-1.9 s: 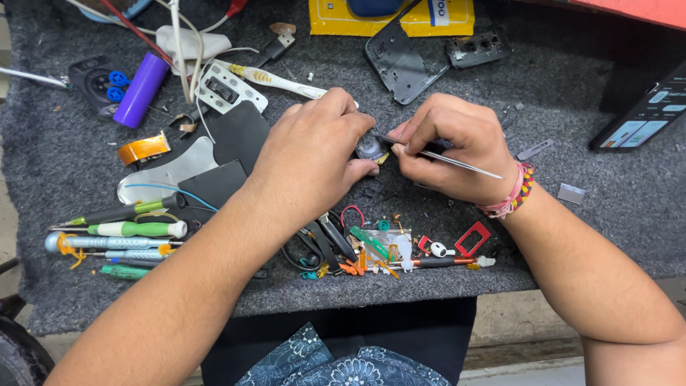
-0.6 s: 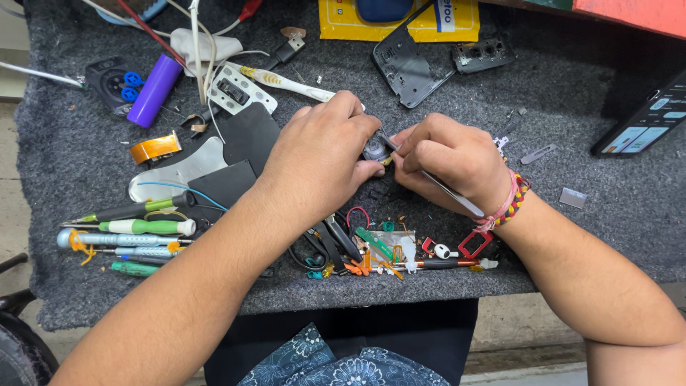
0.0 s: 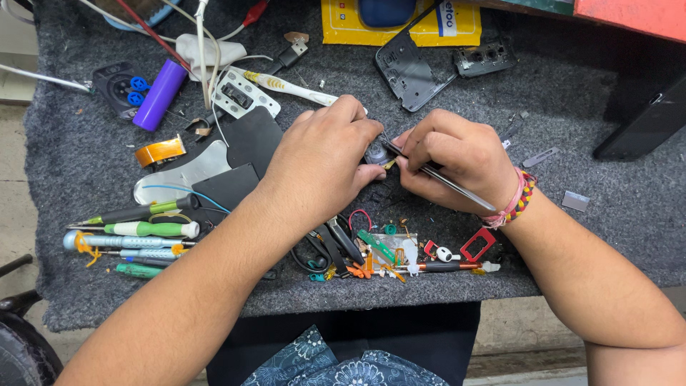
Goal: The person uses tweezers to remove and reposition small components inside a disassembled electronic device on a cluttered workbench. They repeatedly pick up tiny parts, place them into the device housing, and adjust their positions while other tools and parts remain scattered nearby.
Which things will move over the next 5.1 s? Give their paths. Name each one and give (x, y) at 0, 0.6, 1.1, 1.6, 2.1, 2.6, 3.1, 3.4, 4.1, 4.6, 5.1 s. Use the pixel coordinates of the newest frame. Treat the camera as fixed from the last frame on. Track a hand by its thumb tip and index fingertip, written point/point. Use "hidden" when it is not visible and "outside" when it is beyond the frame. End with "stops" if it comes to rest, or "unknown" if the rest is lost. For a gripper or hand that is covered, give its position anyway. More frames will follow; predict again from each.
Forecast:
silver metal tweezers: (437, 176) (440, 173) (439, 173) (447, 159) (448, 159) (445, 167) (446, 166) (448, 164) (436, 173) (430, 186) (442, 160)
right hand: (398, 167)/(417, 167) (401, 163)/(420, 165) (399, 164)/(419, 164) (402, 160)/(425, 155) (402, 156)/(429, 153) (403, 160)/(424, 159) (403, 163)/(425, 160) (403, 160)/(426, 157) (399, 170)/(415, 166) (395, 170)/(406, 166) (398, 150)/(423, 155)

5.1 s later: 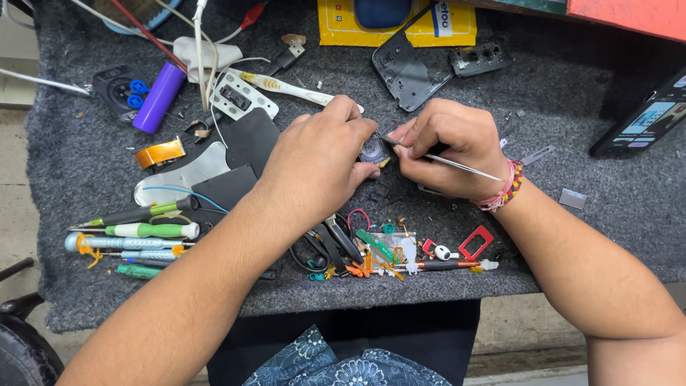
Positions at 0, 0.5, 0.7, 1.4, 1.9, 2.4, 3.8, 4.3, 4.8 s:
silver metal tweezers: (439, 159) (441, 159) (436, 164) (432, 167) (441, 160) (428, 174) (481, 135) (473, 139) (451, 171)
small black speaker module with yellow tab: (374, 150) (373, 150) (373, 150) (375, 147) (375, 148) (374, 147) (388, 156) (388, 156) (379, 156)
left hand: (375, 176)/(371, 128) (374, 175)/(371, 126) (372, 173)/(370, 121) (371, 170)/(368, 127) (371, 171)/(371, 126) (370, 171)/(369, 128) (403, 140)/(386, 139) (346, 139)/(373, 115) (368, 172)/(367, 139)
right hand: (395, 149)/(420, 154) (396, 150)/(423, 155) (395, 156)/(418, 159) (391, 151)/(413, 156) (396, 147)/(421, 150) (390, 158)/(407, 159) (448, 131)/(464, 130) (432, 142)/(441, 133) (412, 179)/(424, 175)

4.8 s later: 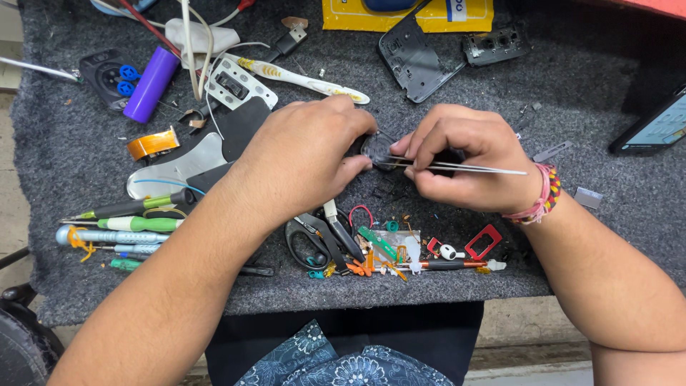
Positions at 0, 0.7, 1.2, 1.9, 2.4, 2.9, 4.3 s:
silver metal tweezers: (456, 167) (444, 175) (515, 102) (458, 103) stops
small black speaker module with yellow tab: (377, 150) (373, 156) (378, 158) (366, 160) (362, 161) (375, 152) (373, 150)
slotted steel scalpel blade: (551, 150) (551, 150) (551, 150) (551, 150) (520, 148) (386, 142) (384, 141)
left hand: (366, 166)/(366, 131) (363, 173)/(375, 135) (370, 181)/(399, 108) (376, 191)/(372, 136) (367, 188)/(348, 147) (376, 184)/(358, 134) (378, 183)/(356, 130)
right hand: (414, 175)/(427, 171) (409, 186)/(422, 180) (465, 93)/(473, 100) (552, 146)/(557, 118) (527, 152)/(536, 144) (402, 158)/(398, 146) (401, 156)/(394, 144)

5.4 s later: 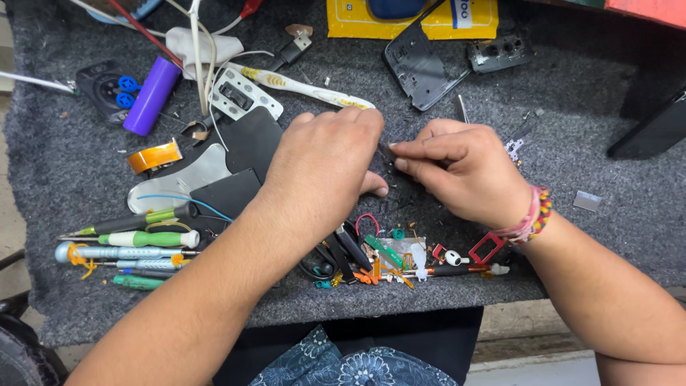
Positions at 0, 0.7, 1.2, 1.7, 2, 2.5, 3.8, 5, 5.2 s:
silver metal tweezers: (463, 110) (463, 110) (481, 143) (482, 143) (459, 153) (493, 149) (460, 147) stops
small black speaker module with yellow tab: (383, 160) (385, 158) (386, 154) (392, 152) (392, 149) (386, 157) (382, 158) (397, 159) (396, 162)
slotted steel scalpel blade: (390, 151) (403, 163) (434, 157) stops
left hand: (382, 191)/(367, 139) (386, 188)/(366, 152) (385, 179)/(375, 138) (389, 176)/(390, 136) (390, 175)/(389, 129) (391, 189)/(382, 135) (392, 175)/(382, 144) (387, 150)/(391, 138) (388, 152)/(391, 138)
right hand: (406, 166)/(394, 148) (412, 174)/(410, 160) (477, 124)/(485, 116) (481, 152)/(482, 142) (467, 165)/(456, 159) (474, 132)/(480, 146) (494, 109)/(510, 102) (433, 230)/(432, 216) (422, 241)/(419, 230)

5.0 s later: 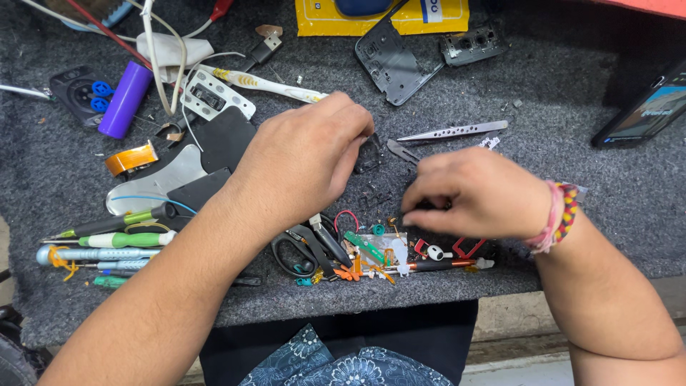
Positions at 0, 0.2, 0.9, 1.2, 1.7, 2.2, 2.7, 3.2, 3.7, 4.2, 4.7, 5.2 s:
silver metal tweezers: (452, 132) (452, 132) (452, 132) (452, 132) (452, 132) (452, 132) (454, 126) (428, 155) (436, 144) (451, 138) (422, 136) (434, 129)
slotted steel scalpel blade: (403, 151) (403, 151) (403, 151) (403, 151) (403, 151) (403, 151) (403, 151) (393, 146) (400, 134) (407, 132) (399, 135) (404, 132)
left hand: (359, 145)/(362, 133) (359, 146)/(362, 133) (342, 146)/(363, 135) (350, 147)/(361, 134) (358, 151)/(361, 137) (357, 153)/(363, 137) stops
right hand: (411, 224)/(410, 210) (401, 235)/(398, 224) (417, 171)/(414, 161) (422, 173)/(416, 163) (412, 175)/(407, 163) (416, 146)/(408, 132) (448, 136)/(455, 118) (411, 162)/(411, 149) (421, 150)/(424, 135) (425, 147)/(428, 141) (414, 142)/(406, 128) (408, 139)/(412, 125)

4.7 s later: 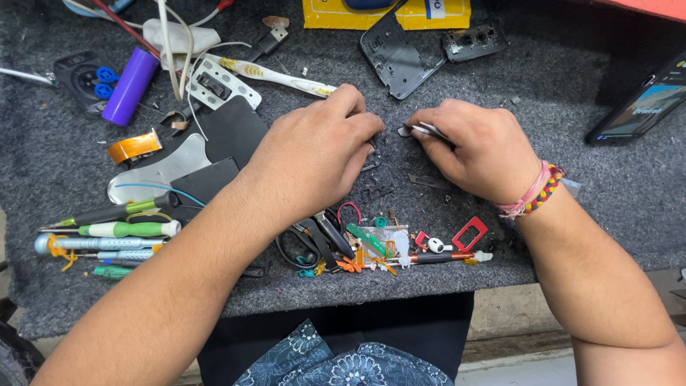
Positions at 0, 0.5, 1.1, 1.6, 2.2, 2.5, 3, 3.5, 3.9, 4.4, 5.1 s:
silver metal tweezers: (431, 132) (442, 125) (436, 101) (445, 102) (425, 148) (434, 141) (431, 141) (417, 156) (421, 137) (431, 123) (464, 105)
small black speaker module with yellow tab: (372, 153) (372, 153) (372, 155) (374, 153) (372, 153) (373, 154) (372, 154) (373, 155) (374, 154) (372, 153) (357, 119)
slotted steel scalpel blade: (406, 131) (411, 128) (400, 127) (407, 126) (409, 129) (405, 136) (409, 131) (408, 137) (412, 133) (414, 120) (419, 111)
left hand: (366, 151)/(374, 131) (366, 151)/(374, 131) (366, 155)/(373, 133) (367, 154)/(375, 132) (368, 155)/(375, 131) (368, 155)/(374, 133) (367, 154)/(373, 133) (368, 154)/(375, 132) (370, 155)/(374, 135) (369, 154)/(374, 135) (414, 200)/(401, 180)
right hand: (421, 138)/(414, 124) (415, 135)/(419, 121) (407, 119)/(423, 121) (418, 116)/(423, 114) (412, 150)/(406, 134) (414, 149)/(413, 136) (412, 147)/(413, 127) (414, 161)/(408, 135) (416, 139)/(421, 129) (418, 123)/(433, 118) (426, 121)/(444, 106)

